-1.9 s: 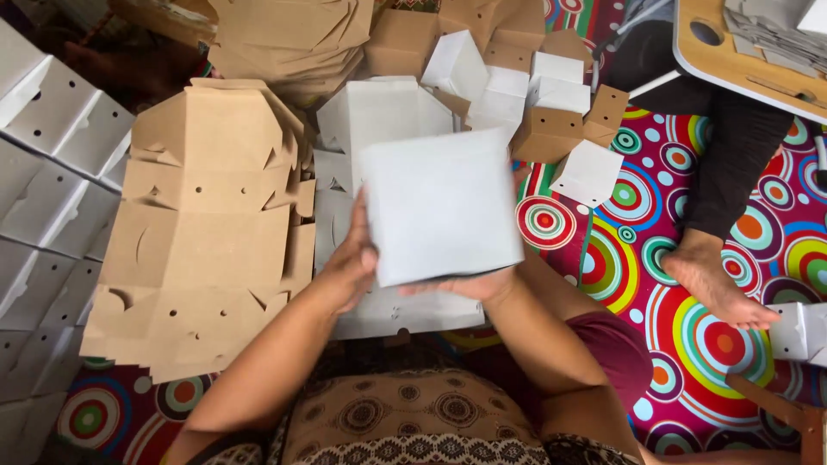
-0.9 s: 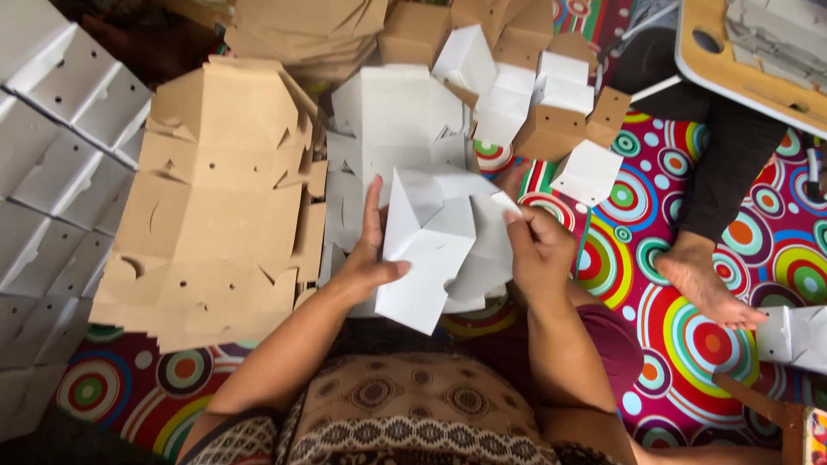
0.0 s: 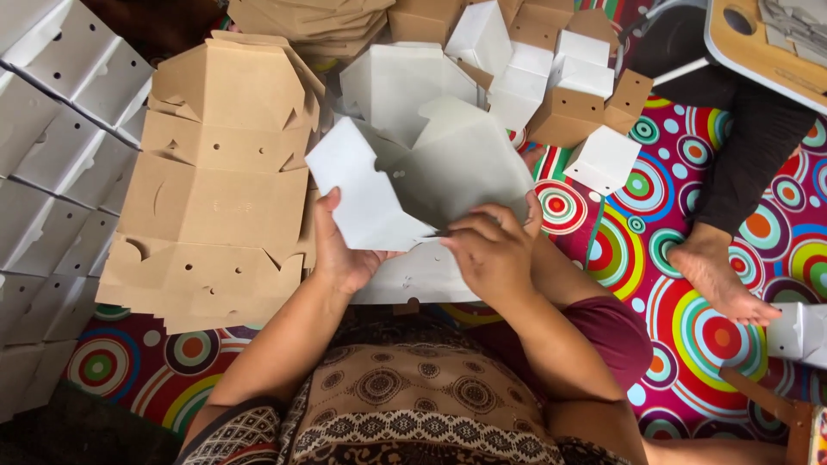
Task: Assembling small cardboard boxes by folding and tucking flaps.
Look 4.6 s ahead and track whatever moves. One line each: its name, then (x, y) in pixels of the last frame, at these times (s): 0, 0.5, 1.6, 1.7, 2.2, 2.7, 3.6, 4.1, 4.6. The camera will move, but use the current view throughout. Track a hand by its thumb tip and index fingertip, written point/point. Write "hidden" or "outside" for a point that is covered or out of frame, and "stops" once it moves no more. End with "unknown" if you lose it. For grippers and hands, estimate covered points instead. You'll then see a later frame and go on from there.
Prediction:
white cardboard box: (420, 181) (403, 180) (408, 160) (412, 162) (427, 151) (406, 173) (415, 160) (421, 169) (438, 158)
white cardboard box: hidden hidden hidden hidden (621, 268) (621, 268) (621, 268) (638, 266) (655, 256)
left hand: (329, 183)/(378, 188) (337, 217)/(361, 193) (407, 220)/(415, 210) (405, 217)/(412, 213) (341, 183)/(332, 195) (380, 170)/(340, 126) (345, 168)/(312, 112) (397, 261)/(398, 205) (437, 333)/(450, 250)
right hand: (437, 233)/(443, 244) (423, 239)/(432, 243) (436, 211)/(438, 217) (454, 201)/(449, 203) (473, 231)/(477, 229) (384, 275)/(379, 267) (459, 197)/(469, 172) (596, 219)/(638, 209) (618, 250)/(685, 235)

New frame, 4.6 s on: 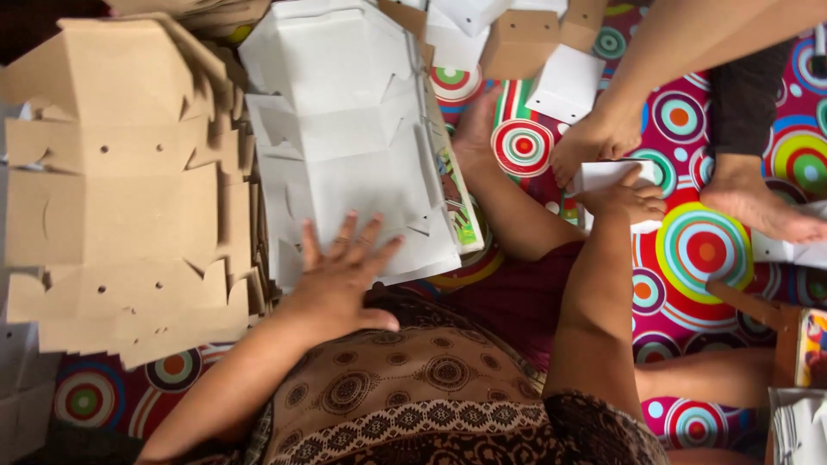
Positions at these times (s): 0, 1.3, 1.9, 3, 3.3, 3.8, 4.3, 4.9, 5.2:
white cardboard box: (351, 149) (317, 294) (317, 294) (317, 294) (317, 294) hidden hidden hidden hidden
white cardboard box: (616, 194) (310, 185) (277, 191) (238, 192) (226, 218) (282, 182) (300, 172) (257, 100) (257, 100)
white cardboard box: (566, 84) (566, 84) (566, 84) (566, 84) (566, 84) (566, 84) (566, 84) (555, 92) (554, 98)
left hand: (402, 326)/(399, 239) (282, 222)/(312, 193) (282, 253)/(282, 202) (325, 217)/(328, 213) (268, 189)/(269, 205) (242, 133)/(223, 105) (357, 241)/(344, 179) (360, 246)/(340, 181) (357, 252)/(336, 185)
right hand: (580, 195)/(643, 165) (382, 234)/(380, 212) (392, 238)/(402, 241) (379, 199)/(374, 204) (456, 192)/(448, 204) (307, 300)/(297, 302) (379, 208)/(370, 205) (516, 132)/(542, 105) (518, 121)/(539, 108)

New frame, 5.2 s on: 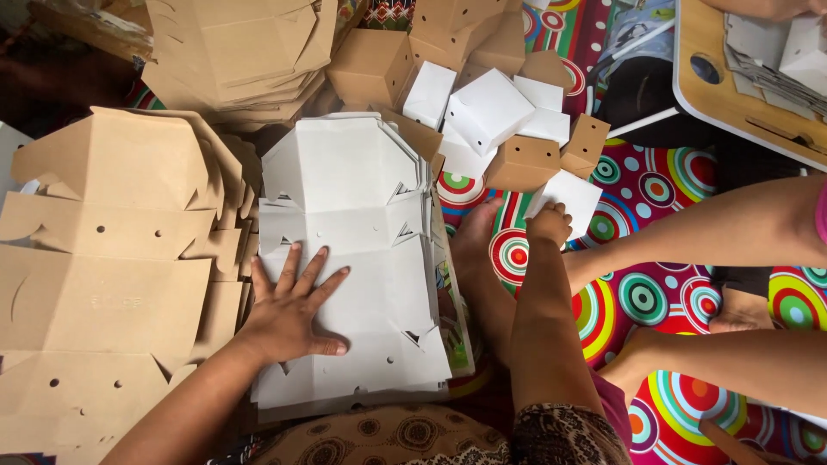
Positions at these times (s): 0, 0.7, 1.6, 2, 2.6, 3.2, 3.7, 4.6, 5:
white cardboard box: (566, 203) (518, 188) (343, 377) (344, 354) (316, 327) (325, 329) (313, 308) (349, 408) (357, 380)
left hand: (355, 349)/(344, 271) (357, 317)/(336, 229) (369, 411)/(314, 355) (366, 409)/(282, 374) (349, 344)/(275, 242) (348, 344)/(287, 246) (347, 338)/(274, 246) (258, 384)/(300, 301) (260, 347)/(295, 292)
right hand: (529, 217)/(549, 207) (551, 250)/(570, 252) (413, 339)/(404, 300) (454, 298)/(445, 288) (373, 353)/(377, 330) (367, 335)/(370, 308) (378, 338)/(397, 332) (423, 276)/(423, 276) (387, 332)/(381, 330)

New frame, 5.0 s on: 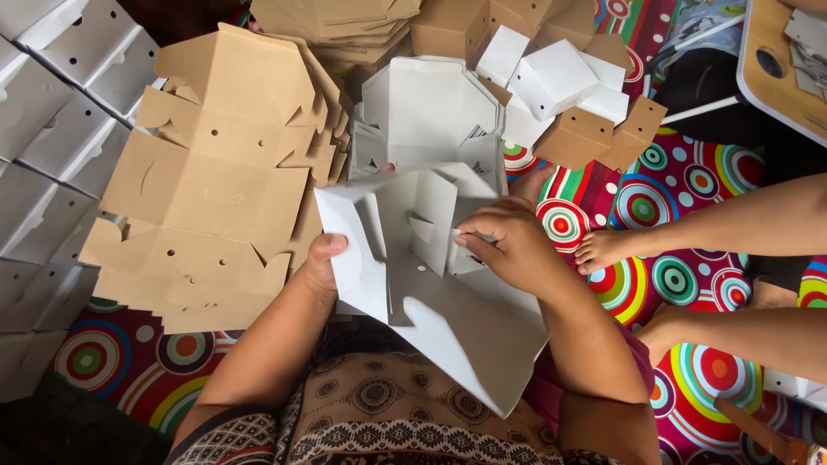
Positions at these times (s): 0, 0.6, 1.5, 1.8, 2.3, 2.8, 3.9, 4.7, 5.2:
white cardboard box: (433, 271) (395, 185) (371, 133) (400, 147) (373, 120) (428, 194) (448, 117) stops
white cardboard box: (553, 79) (553, 79) (553, 79) (553, 79) (553, 79) (553, 79) (562, 72) (560, 68) (480, 228)
left hand: (335, 249)/(368, 208) (403, 257)/(311, 149) (377, 207)/(251, 187) (399, 224)/(350, 125) (357, 176)/(343, 161) (359, 237)/(385, 221) (384, 259)/(380, 241) (387, 272)/(383, 246) (433, 242)/(447, 181)
right hand: (461, 236)/(457, 233) (474, 243)/(479, 222) (479, 188)/(483, 201) (478, 201)/(479, 214) (541, 151)/(549, 159) (517, 180)/(516, 164) (555, 106)/(561, 122) (568, 88)/(574, 100) (541, 199)/(492, 170)

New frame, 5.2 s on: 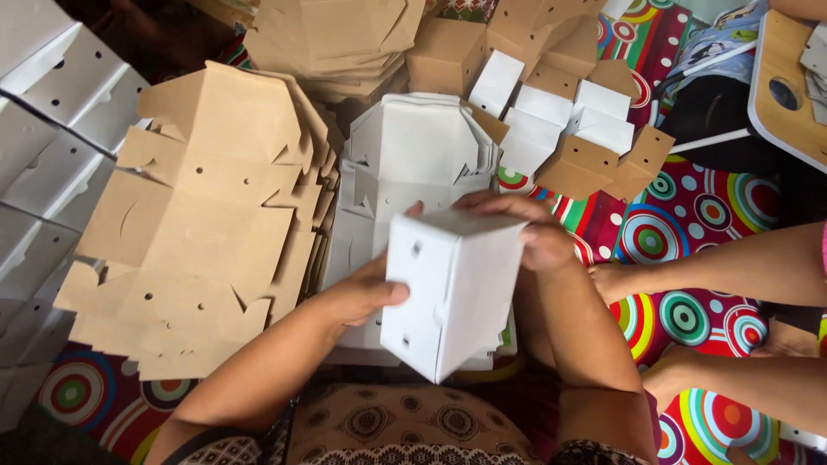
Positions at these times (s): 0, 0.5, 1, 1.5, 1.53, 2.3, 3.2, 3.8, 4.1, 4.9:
white cardboard box: (452, 291) (384, 286) (390, 300) (375, 269) (389, 261) (365, 266) (369, 217) (349, 235) (360, 249) (402, 264)
left hand: (413, 293)/(433, 222) (387, 296)/(348, 205) (387, 298)/(358, 217) (365, 248)/(347, 220) (362, 252)/(347, 221) (315, 240)/(350, 227) (401, 302)/(390, 263) (374, 253)/(380, 252) (324, 213)/(327, 215) (330, 159)/(332, 152)
right hand: (529, 241)/(478, 210) (454, 283)/(443, 249) (480, 268)/(469, 257) (439, 283)/(438, 290) (455, 270)/(456, 278) (447, 274)/(452, 261) (416, 262)/(407, 248) (440, 252)/(438, 253) (496, 263)/(496, 265) (356, 341)/(345, 343)

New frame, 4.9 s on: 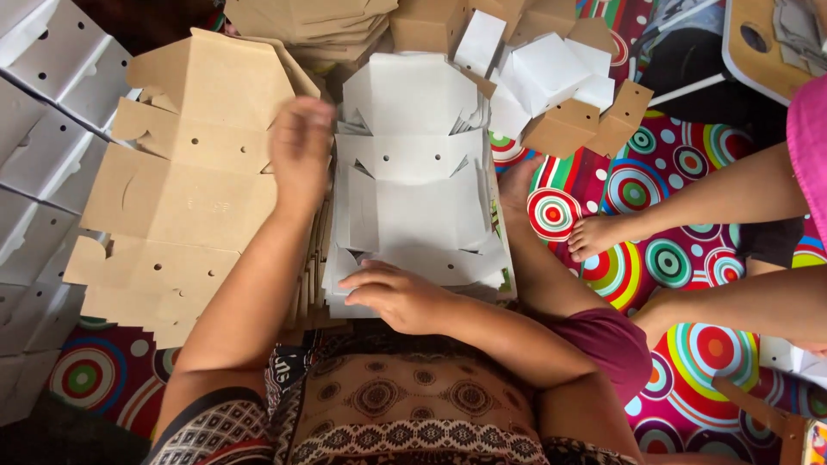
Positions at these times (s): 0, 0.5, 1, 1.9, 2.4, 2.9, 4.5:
white cardboard box: (413, 187) (418, 164) (421, 94) stops
white cardboard box: (544, 74) (544, 74) (554, 68) (405, 203) (403, 200) (385, 179) (408, 159)
left hand: (324, 118)/(325, 110) (396, 244)/(392, 182) (403, 245)/(394, 181) (411, 242)/(356, 150) (372, 220)/(336, 161) (364, 203)/(355, 186) (437, 237)/(356, 211)
right hand: (362, 298)/(351, 300) (466, 254)/(455, 221) (558, 76)/(557, 107) (440, 250)/(444, 199) (451, 230)/(493, 171) (429, 224)/(434, 226) (423, 223)/(432, 198)

